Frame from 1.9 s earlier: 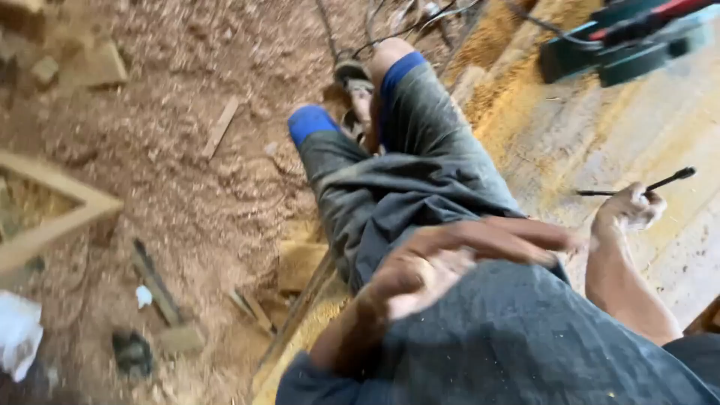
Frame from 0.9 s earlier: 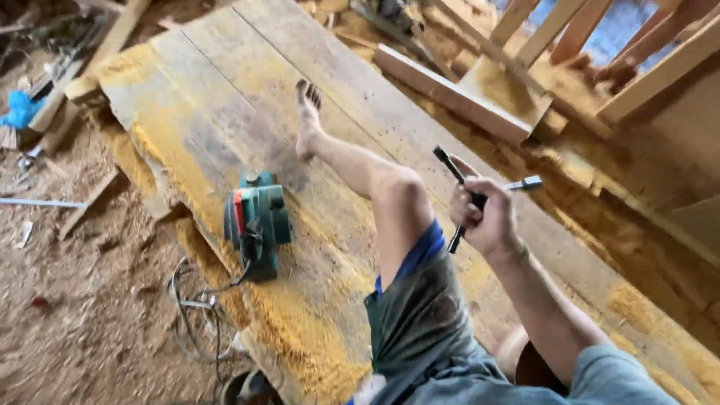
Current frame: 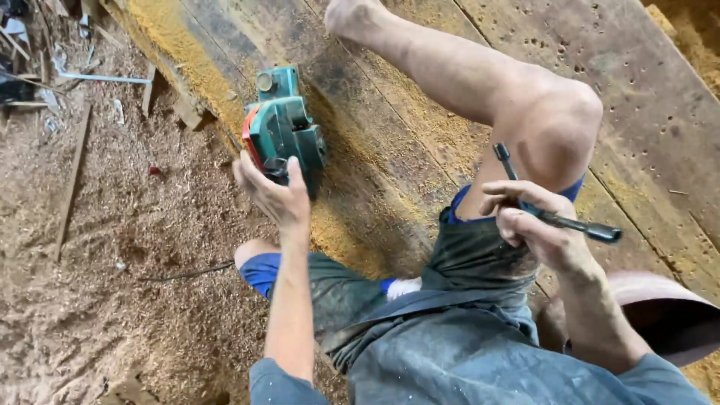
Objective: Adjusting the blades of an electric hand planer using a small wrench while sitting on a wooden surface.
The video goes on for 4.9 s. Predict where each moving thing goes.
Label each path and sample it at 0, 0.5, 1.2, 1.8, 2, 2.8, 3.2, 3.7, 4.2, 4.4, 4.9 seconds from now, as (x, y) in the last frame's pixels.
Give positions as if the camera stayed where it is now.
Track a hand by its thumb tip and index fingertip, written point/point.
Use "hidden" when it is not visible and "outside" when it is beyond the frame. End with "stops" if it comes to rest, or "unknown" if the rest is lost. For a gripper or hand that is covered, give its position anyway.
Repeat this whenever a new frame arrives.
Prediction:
teal electric hand planer: (283, 133) (321, 180) (388, 221) (400, 222) (405, 232) (387, 242) (396, 234) (398, 223) (397, 235) (386, 242) (362, 255)
black Y-shaped socket wrench: (531, 210) (465, 206) (443, 186) (429, 174) (439, 185) (406, 188) (411, 186) (432, 168) (385, 177) (385, 175) (345, 171)
left hand: (299, 158)/(250, 149) (306, 182)/(290, 176) (333, 245)/(312, 218) (334, 221)/(313, 207) (365, 161)/(351, 154) (343, 163)/(318, 158) (349, 201)/(332, 188) (345, 209)/(335, 190) (348, 222)/(334, 199) (337, 225)/(324, 197) (319, 183)/(315, 175)
right hand: (507, 216)/(489, 189) (449, 192)/(431, 186) (403, 176)/(405, 171) (404, 176)/(406, 187) (412, 186)/(413, 186) (394, 193)/(389, 176) (400, 200)/(389, 170) (415, 187)/(413, 178) (381, 198)/(398, 197) (380, 197)/(393, 197) (395, 191)/(399, 181)

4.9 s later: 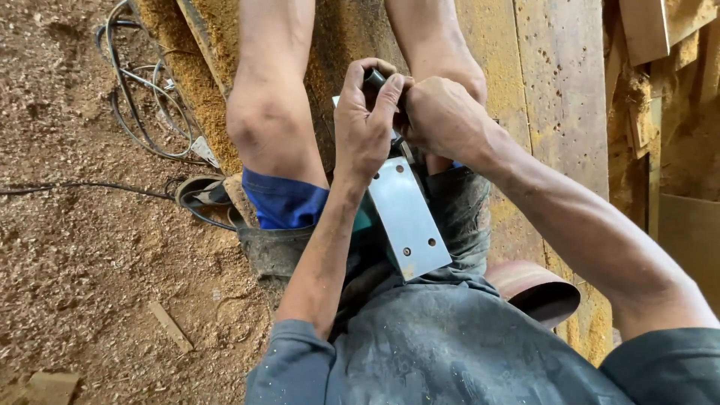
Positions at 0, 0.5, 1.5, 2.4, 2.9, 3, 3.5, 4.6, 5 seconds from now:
teal electric hand planer: (394, 191) (403, 165) (397, 184) (405, 208) (406, 186) (409, 189) (401, 169) (405, 178) (405, 169)
black Y-shaped socket wrench: (394, 92) (394, 72) (411, 104) (402, 106) (409, 97) (411, 94) (409, 73) (414, 64) (401, 84)
left hand: (400, 83)/(397, 72) (383, 128)/(366, 113) (368, 161)/(340, 115) (391, 138)/(356, 89) (393, 76)/(390, 61) (415, 96)/(411, 84) (354, 137)/(318, 100) (385, 51)/(411, 53) (358, 126)/(333, 89)
right hand: (411, 141)/(421, 130) (367, 112)/(383, 97) (411, 122)/(423, 127) (409, 118)/(409, 110) (439, 108)/(429, 91) (403, 106)/(394, 84) (404, 96)/(424, 94) (373, 93)/(388, 92) (397, 98)/(411, 102)

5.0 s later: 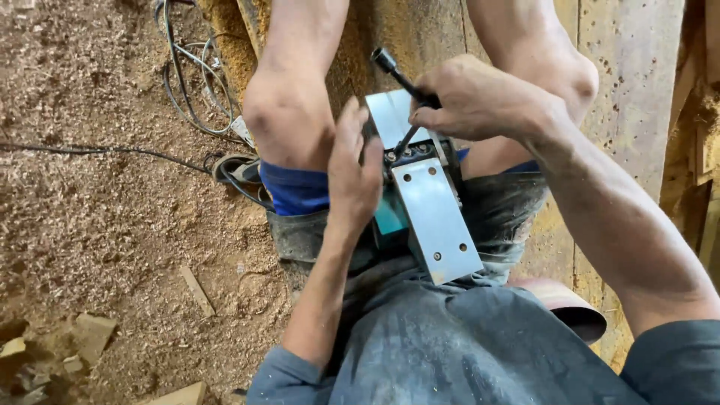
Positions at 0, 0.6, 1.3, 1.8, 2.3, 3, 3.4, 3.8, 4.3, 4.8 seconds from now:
teal electric hand planer: (421, 188) (417, 182) (418, 188) (422, 219) (446, 220) (415, 198) (413, 200) (417, 197) (411, 198) (409, 199)
black Y-shaped socket wrench: (425, 101) (417, 105) (391, 112) (402, 117) (400, 117) (398, 117) (387, 126) (394, 122) (404, 111) (401, 122)
left hand: (377, 141)/(354, 100) (380, 162)/(364, 116) (384, 168)/(358, 121) (337, 82)/(365, 112) (403, 147)/(424, 170) (395, 151)/(394, 138) (402, 161)/(387, 140) (403, 162)/(398, 153) (412, 153)/(412, 136) (408, 157)/(403, 138)
right hand: (419, 116)/(433, 120) (409, 129)/(423, 139) (390, 145)/(401, 144) (367, 140)/(387, 137) (367, 115)/(372, 116) (412, 140)/(393, 80) (435, 90)/(430, 44) (389, 145)/(377, 119) (420, 120)/(420, 119) (434, 111)/(406, 118)

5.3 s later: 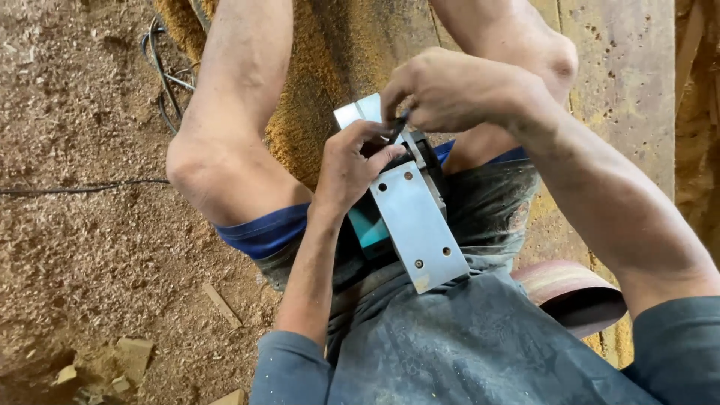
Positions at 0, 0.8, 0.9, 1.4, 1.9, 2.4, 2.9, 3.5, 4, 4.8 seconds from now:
black Y-shaped socket wrench: (397, 121) (385, 117) (395, 113) (368, 121) (370, 122) (368, 118) (387, 116) (414, 113) (434, 129) (401, 31)
left hand: (400, 152)/(389, 135) (400, 151)/(397, 128) (399, 148)/(398, 131) (397, 144)/(385, 141) (392, 147)/(385, 138) (388, 147)/(384, 132) (385, 132)/(384, 139) (373, 155)/(337, 125) (377, 166)/(370, 145) (386, 157)/(383, 149)
right hand: (404, 121)/(388, 119) (395, 108)/(389, 113) (394, 112)/(381, 123) (394, 112)/(382, 96) (413, 68)/(404, 48) (409, 66)/(415, 28) (397, 135)/(409, 133) (419, 124)/(415, 124) (431, 119)/(419, 136) (412, 108)/(410, 96)

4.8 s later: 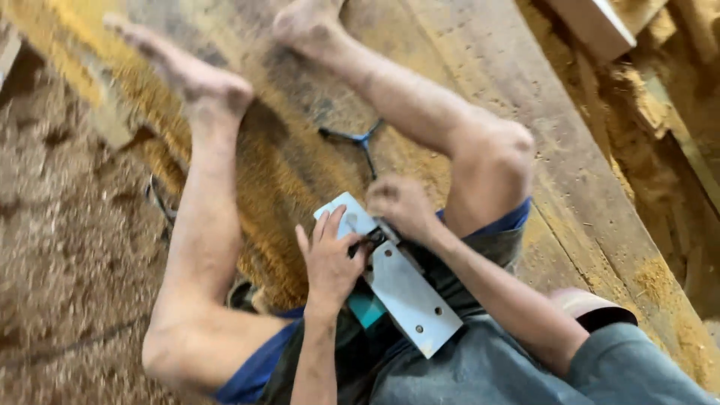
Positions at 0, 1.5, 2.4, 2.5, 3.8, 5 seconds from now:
teal electric hand planer: (386, 276) (375, 273) (356, 267) (355, 266) (355, 268) (355, 273)
left hand: (368, 246)/(365, 239) (361, 248)/(354, 245) (343, 261)/(338, 255) (339, 263)/(335, 257) (343, 260)/(340, 250) (335, 266)/(329, 264)
right hand: (378, 203)/(375, 193) (369, 240)/(372, 231) (363, 241)/(366, 237) stops

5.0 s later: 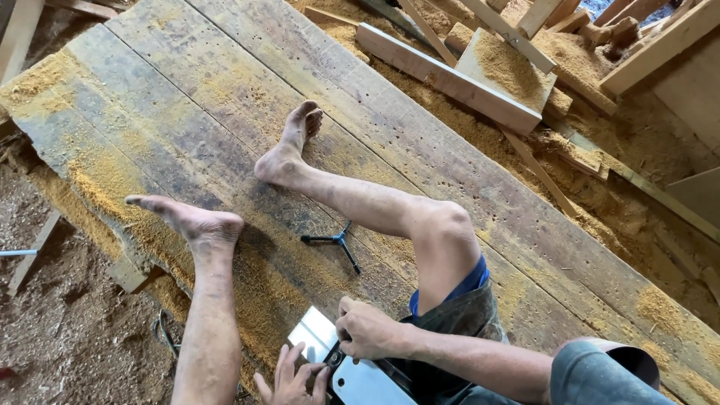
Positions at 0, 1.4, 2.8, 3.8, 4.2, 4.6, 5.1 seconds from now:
teal electric hand planer: (351, 377) (360, 374) (377, 367) stops
left hand: (330, 373)/(325, 371) (344, 355)/(339, 353) (350, 338)/(345, 337) (356, 339)/(350, 337) (353, 340)/(349, 333) (352, 342)/(347, 336) (356, 337)/(346, 341)
right hand: (344, 343)/(347, 343) (348, 343)/(351, 337) (355, 331)/(353, 327) (355, 332)/(357, 326) (354, 332)/(358, 324) (355, 334)/(358, 324) (358, 335)/(356, 331)

